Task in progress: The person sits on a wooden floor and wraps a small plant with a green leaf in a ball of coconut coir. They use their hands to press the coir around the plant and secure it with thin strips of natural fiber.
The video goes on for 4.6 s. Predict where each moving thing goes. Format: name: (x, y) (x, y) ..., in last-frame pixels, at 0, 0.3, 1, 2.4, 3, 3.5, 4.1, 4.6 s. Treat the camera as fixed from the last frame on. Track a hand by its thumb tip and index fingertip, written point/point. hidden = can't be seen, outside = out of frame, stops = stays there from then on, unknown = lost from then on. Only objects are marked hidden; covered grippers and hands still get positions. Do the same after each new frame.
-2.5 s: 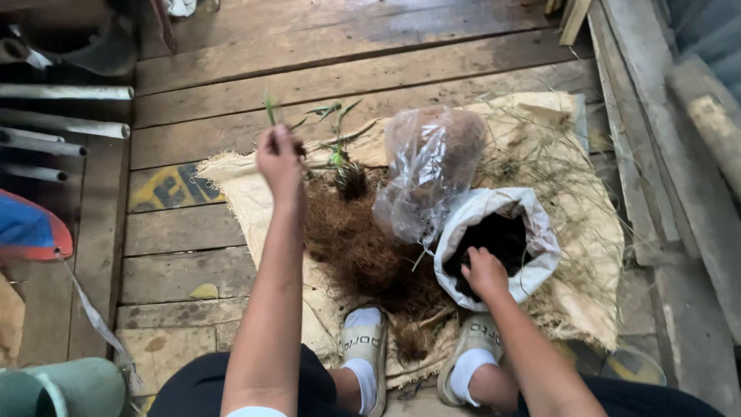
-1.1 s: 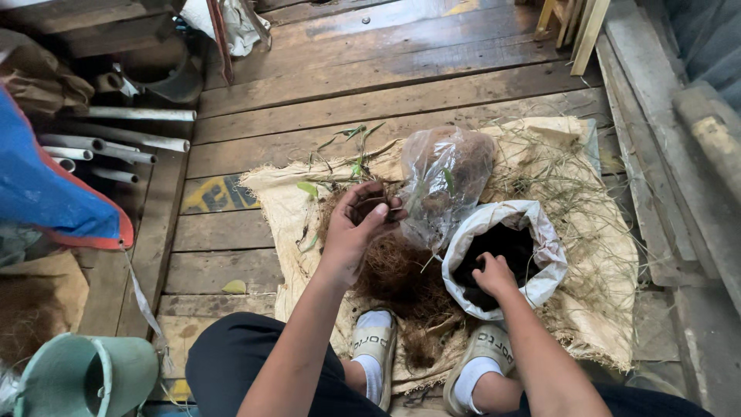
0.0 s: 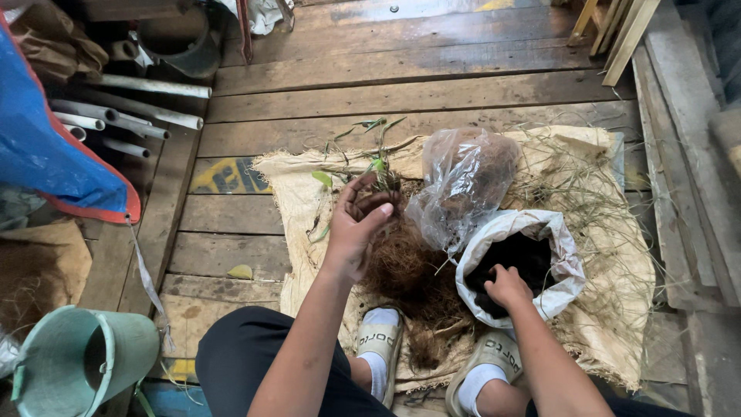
small seedling with thin stem and green leaves: (377, 189) (374, 190) (390, 197) (394, 184) (381, 181) (374, 187) (365, 191) (362, 190)
left hand: (388, 211)/(372, 178) (381, 204)/(360, 173) (390, 205)/(369, 172) (421, 225)/(401, 173) (384, 204)/(379, 167) (371, 201)/(365, 162) (344, 195)/(346, 165) (340, 191)/(344, 163)
right hand: (487, 286)/(493, 271) (489, 288)/(496, 274) (400, 232)/(402, 223) (421, 215)/(415, 210) (420, 221)/(425, 211) (420, 223)/(424, 204) (408, 233)/(405, 230) (410, 239)/(404, 225)

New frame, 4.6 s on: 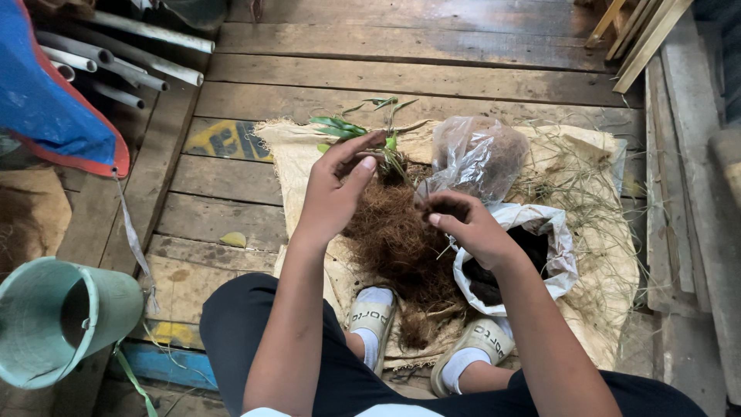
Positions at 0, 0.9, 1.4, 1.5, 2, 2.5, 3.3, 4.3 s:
small seedling with thin stem and green leaves: (391, 163) (407, 163) (448, 147) (453, 146) (467, 142) (448, 135) (399, 159) (398, 163)
left hand: (374, 160)/(380, 131) (348, 147)/(353, 120) (334, 138)/(339, 123) (356, 144)/(363, 130) (438, 190)/(441, 169) (450, 198)/(447, 185) (446, 192)/(445, 171) (435, 183)/(442, 180)
right hand: (432, 220)/(425, 205) (452, 206)/(447, 198) (468, 197)/(464, 184) (470, 195)/(465, 181) (460, 198)/(462, 167) (452, 207)/(453, 171) (450, 192)/(450, 182) (443, 194)/(447, 186)

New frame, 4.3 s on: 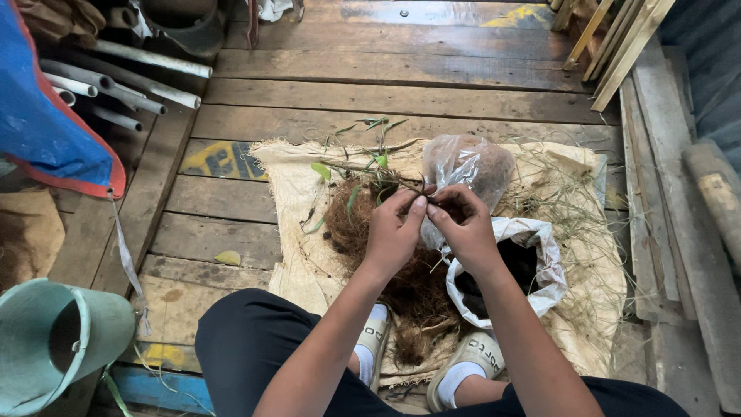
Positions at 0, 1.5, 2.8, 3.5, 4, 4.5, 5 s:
small seedling with thin stem and green leaves: (388, 181) (439, 200) (453, 200) (449, 194) (458, 203) (440, 189) (449, 126)
clump of dark soil: hidden hidden hidden (494, 279) (509, 278) (523, 274) (532, 269)
left hand: (423, 199)/(430, 196) (446, 222)/(447, 210) (462, 229)/(467, 223) (459, 230)/(466, 223) (467, 240)/(475, 229) (445, 224)/(454, 211) (448, 152)/(462, 134)
right hand: (431, 209)/(435, 202) (469, 285)/(492, 261) (474, 296)/(491, 275) (485, 278)/(498, 274) (507, 253)/(506, 256) (520, 251)/(522, 256) (530, 251)/(530, 253)

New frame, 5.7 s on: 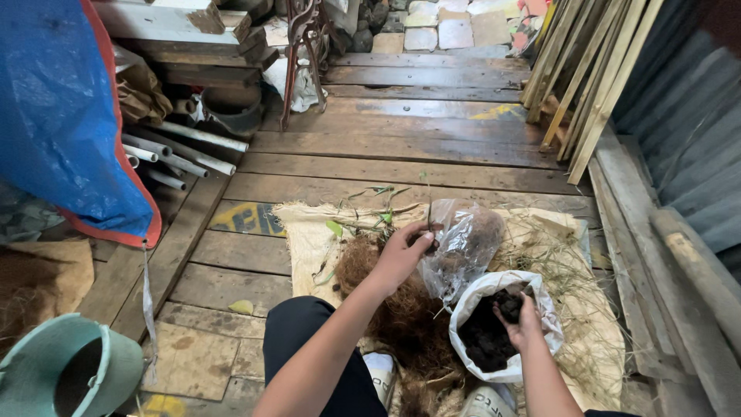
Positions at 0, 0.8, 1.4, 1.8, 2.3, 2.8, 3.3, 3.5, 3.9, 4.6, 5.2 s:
small seedling with thin stem and green leaves: (430, 208) (423, 222) (428, 225) (426, 223) (425, 226) (427, 226) (427, 229) (441, 241) (452, 254) (443, 240) (437, 239)
clump of dark soil: (509, 305) (516, 299) (511, 308) (519, 305) (515, 298) (507, 297) (500, 300) (494, 306) (502, 296) (497, 279) (513, 282)
left hand: (432, 236)/(436, 227) (427, 250)/(435, 240) (428, 252)/(432, 244) (429, 252)/(429, 242) (429, 251)/(431, 243) (429, 255)/(431, 246) (430, 260)/(435, 250) (447, 273)/(450, 261) (457, 285)/(457, 274) (450, 275)/(446, 266) (449, 272)/(446, 262)
right hand: (521, 286)/(509, 286) (526, 285)/(519, 289) (527, 289)/(511, 296) (537, 293)/(522, 299) (534, 289)/(514, 295) (509, 282)/(497, 294) (496, 282)/(499, 295) (480, 292)/(489, 297) (499, 281)/(502, 288) (510, 264)/(499, 263) (531, 264)/(516, 271)

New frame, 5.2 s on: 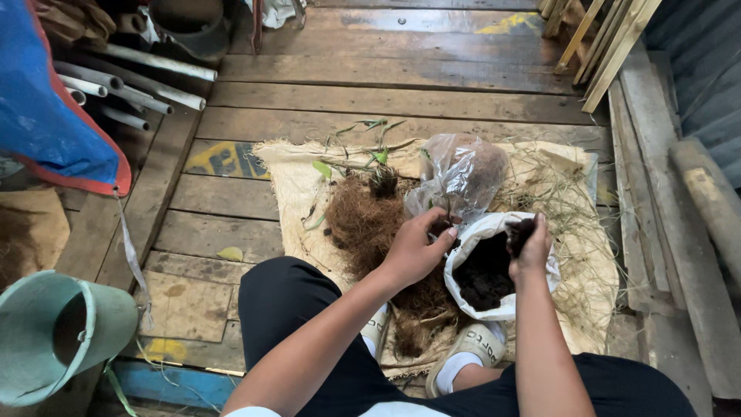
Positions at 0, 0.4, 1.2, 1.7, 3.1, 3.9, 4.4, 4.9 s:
small seedling with thin stem and green leaves: (442, 195) (442, 196) (424, 195) (437, 208) (450, 204) (429, 212) (414, 205) (408, 200)
clump of dark soil: (520, 235) (511, 235) (447, 233) (451, 242) (442, 230) (439, 234) (426, 234) (425, 234)
left hand: (456, 233)/(452, 221) (453, 232)/(450, 218) (440, 218)/(428, 207) (445, 238)/(440, 233) (395, 203)/(467, 202) (415, 215)/(451, 213) (400, 212)/(439, 214) (402, 213)/(434, 214)
right hand: (542, 216)/(525, 223) (531, 211)/(517, 227) (461, 225)/(445, 212) (440, 251)/(436, 227) (442, 246)/(452, 221) (441, 246)/(451, 226) (436, 252)/(442, 227) (438, 246)/(438, 226)

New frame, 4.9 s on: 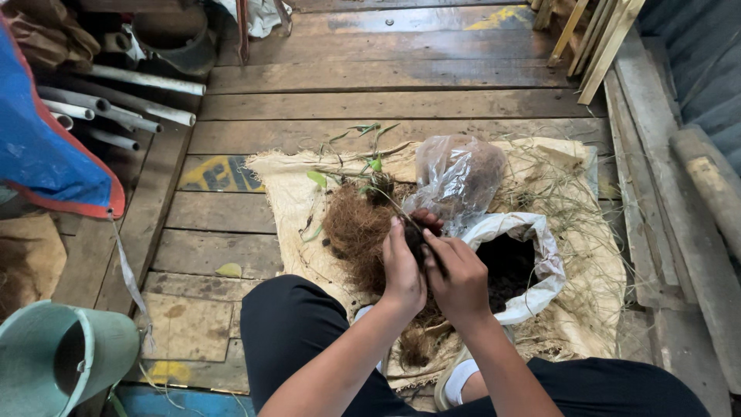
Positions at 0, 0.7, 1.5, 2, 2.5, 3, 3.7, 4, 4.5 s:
small seedling with thin stem and green leaves: (396, 206) (400, 213) (405, 211) (394, 202) (404, 209) (402, 211) (392, 204) (393, 205) (412, 214)
clump of dark soil: (416, 240) (407, 237) (425, 243) (404, 239) (416, 242) (423, 251) (414, 245) (410, 250) (416, 257)
left hand: (392, 219)/(424, 218) (384, 219)/(412, 221) (414, 218)/(424, 224) (414, 220)/(422, 226) (394, 215)/(423, 222) (403, 217)/(423, 228) (398, 214)/(413, 230) (399, 218)/(410, 232) (407, 223)/(421, 235)
right hand: (429, 252)/(428, 232) (415, 261)/(416, 245) (427, 275)/(417, 253) (470, 256)/(459, 243) (445, 260)/(436, 244) (432, 272)/(427, 242) (460, 283)/(430, 249) (468, 239)/(459, 241) (469, 285)/(473, 277)

